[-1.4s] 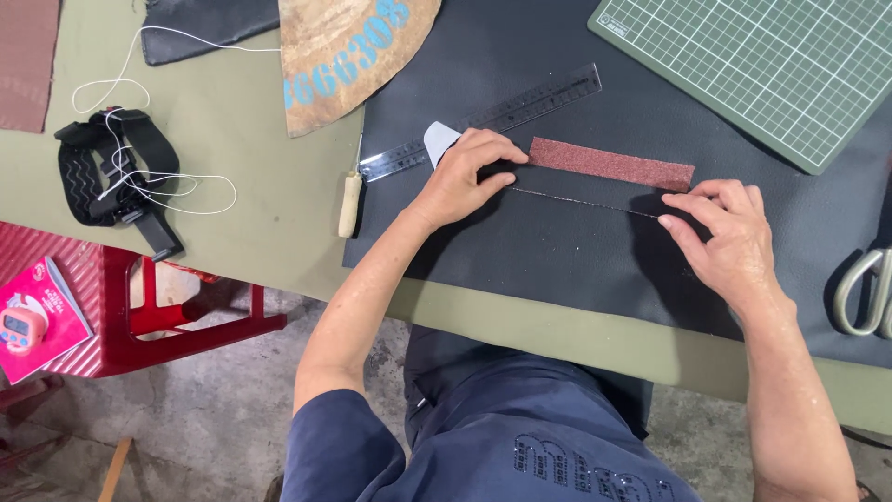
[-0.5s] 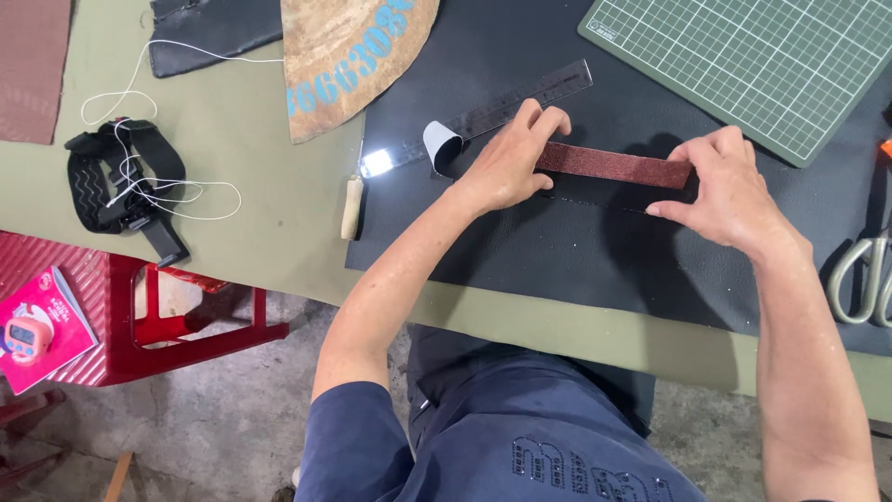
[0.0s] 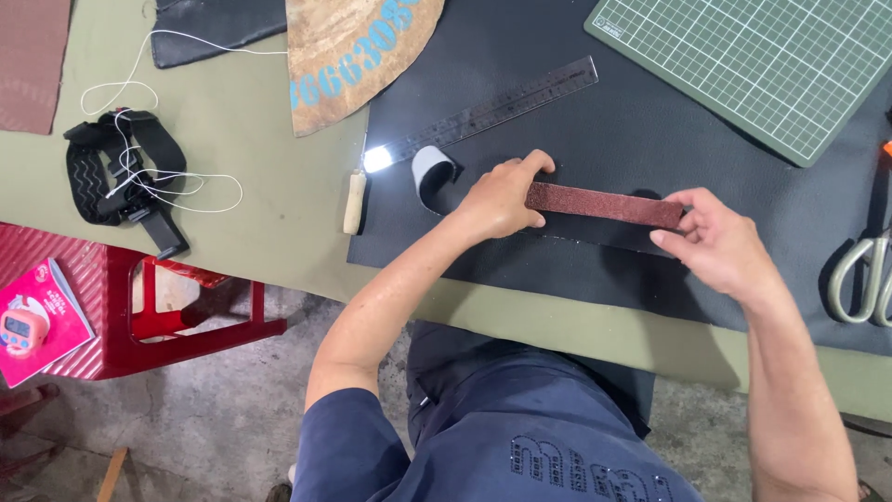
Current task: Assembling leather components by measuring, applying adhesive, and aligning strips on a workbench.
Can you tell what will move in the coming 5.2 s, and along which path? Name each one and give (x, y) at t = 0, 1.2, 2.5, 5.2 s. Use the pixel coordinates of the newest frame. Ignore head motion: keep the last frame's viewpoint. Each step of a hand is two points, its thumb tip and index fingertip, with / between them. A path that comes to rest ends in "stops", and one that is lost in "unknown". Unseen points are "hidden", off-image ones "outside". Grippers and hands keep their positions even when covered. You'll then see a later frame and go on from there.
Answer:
reddish-brown rectangular piece: (605, 206) (600, 203) (599, 232) (599, 232)
long black leather strip with white backing: (546, 224) (549, 224) (565, 204) (565, 204)
left hand: (540, 223)/(549, 174) (537, 222)/(540, 159) (538, 172)/(539, 153) outside
right hand: (657, 237)/(663, 208) (654, 237)/(666, 199) (727, 197)/(734, 183) outside

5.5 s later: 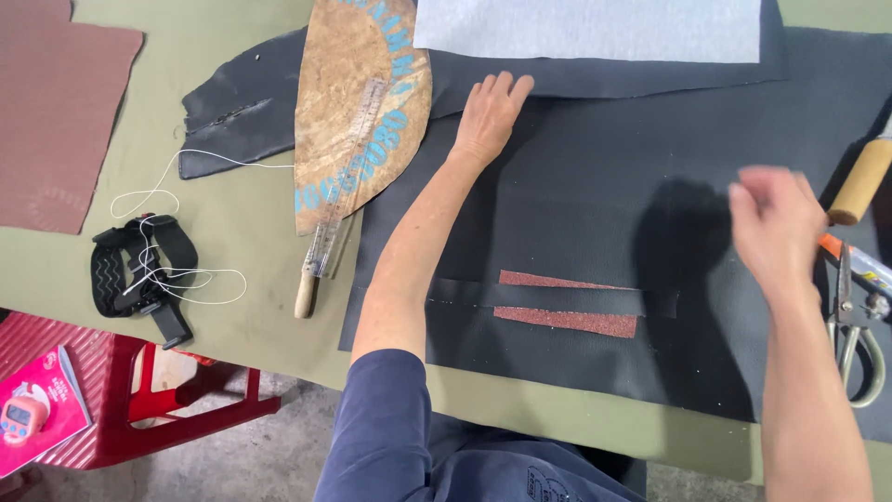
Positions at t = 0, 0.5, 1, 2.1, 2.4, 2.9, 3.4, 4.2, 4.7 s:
long black leather strip with white backing: (537, 297) (537, 297) (537, 297) (537, 297) (537, 297) (530, 310) (533, 330) (607, 265) (601, 268)
black leather sheet with white backing: (592, 39) (596, 101) (591, 178) (601, 177) stops
left hand: (492, 97)/(521, 87) (527, 208)/(543, 208) (455, 236)/(481, 225) (475, 70)/(472, 17) (447, 216)/(444, 180) (520, 331)/(531, 294) (516, 343)/(521, 321) (453, 267)/(487, 250) (455, 261)/(462, 254)
right hand: (741, 187)/(743, 180) (733, 143)/(712, 132) (686, 271)/(702, 240) (762, 97)/(795, 50) (666, 279)/(665, 268) (622, 351)/(627, 329) (619, 349)/(630, 321) (750, 273)/(757, 273) (745, 265)/(760, 266)

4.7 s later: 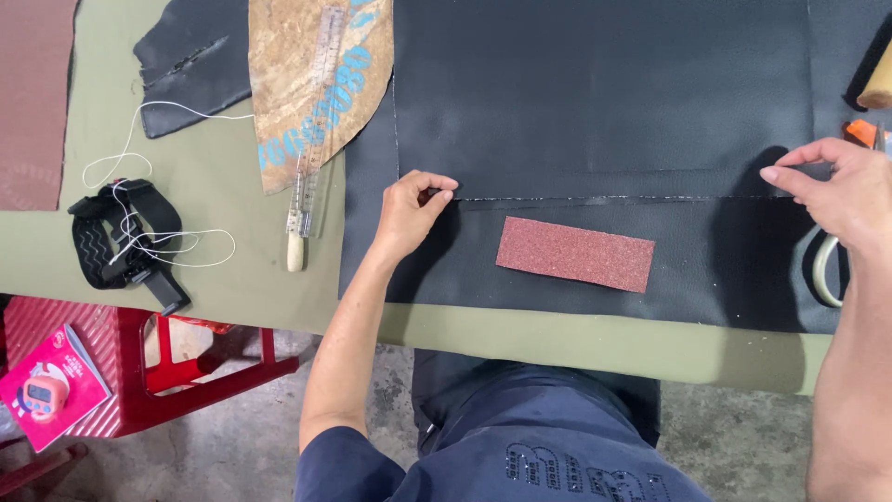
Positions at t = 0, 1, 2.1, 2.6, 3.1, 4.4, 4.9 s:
reddish-brown rectangular piece: (576, 254) (576, 254) (761, 186) hidden hidden hidden hidden
long black leather strip with white backing: (606, 184) (601, 188) (312, 197) (242, 235) (229, 232) stops
black leather sheet with white backing: (602, 86) (602, 86) (602, 86) (602, 86) (603, 78) (613, 152) hidden
left hand: (448, 193)/(455, 186) (438, 200)/(422, 170) (237, 180)/(202, 169) (301, 157)/(249, 140) (438, 148)/(388, 125) (276, 168)/(301, 121) unknown
right hand: (765, 166)/(782, 165) (797, 172)/(818, 149) (760, 230)/(811, 194) unknown

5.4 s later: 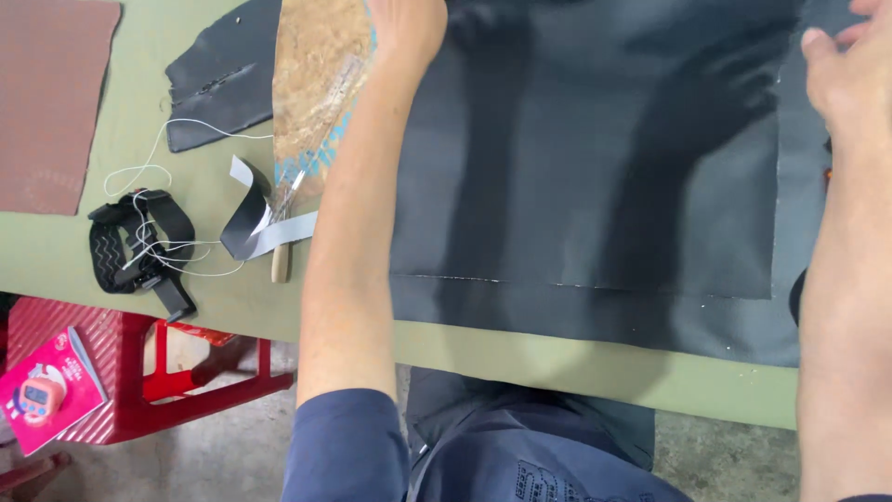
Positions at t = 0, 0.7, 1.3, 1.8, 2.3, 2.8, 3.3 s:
long black leather strip with white backing: (256, 240) (256, 240) (256, 240) (253, 258) (251, 263) (424, 284) (609, 287)
right hand: (805, 31)/(840, 14) (741, 261)/(770, 238) (718, 308)/(765, 275) (724, 307)/(735, 296) (579, 300)/(577, 289) (589, 278)/(590, 272) (742, 284)/(750, 284)

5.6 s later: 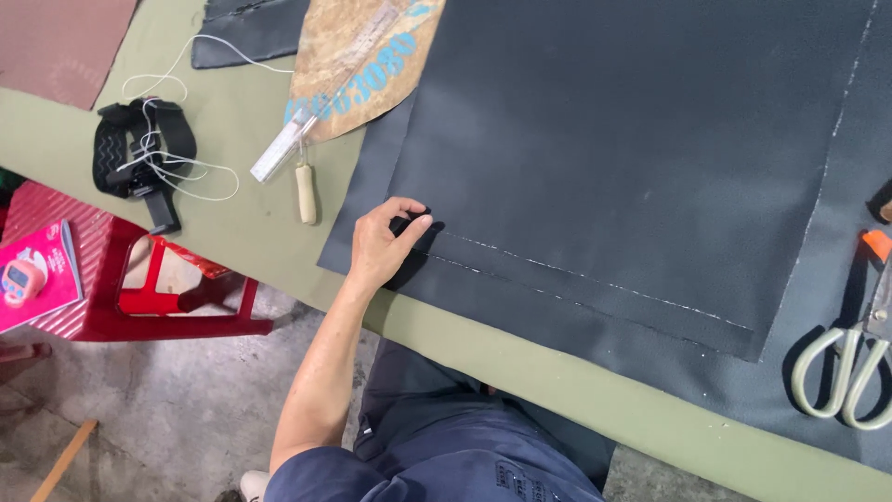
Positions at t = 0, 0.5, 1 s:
left hand: (430, 219)/(424, 210) (415, 219)/(412, 204) (407, 232)/(410, 204)

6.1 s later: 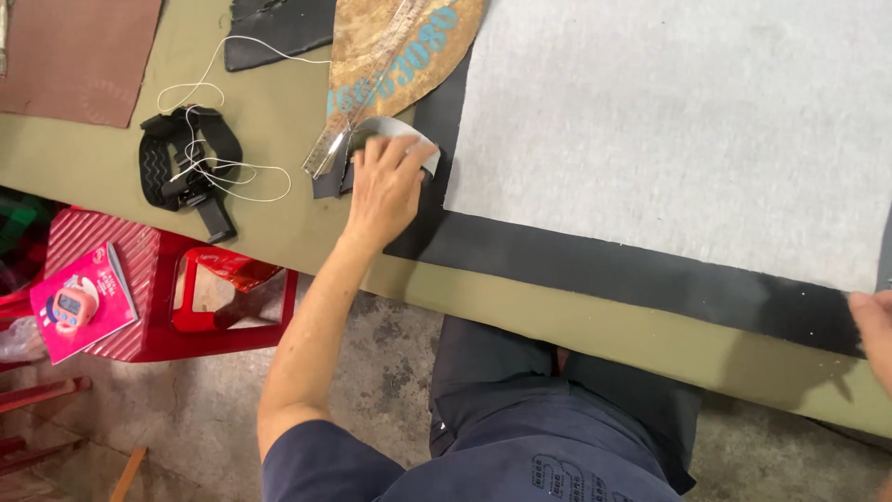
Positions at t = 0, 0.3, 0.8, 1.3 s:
long black leather strip with white backing: (365, 135) (340, 171) (526, 212) (627, 209)
blue pen: hidden (765, 274) (567, 179) (779, 264)
left hand: (411, 172)/(431, 151) (418, 150)/(423, 146) (507, 168)/(525, 166) (475, 176)/(492, 187)

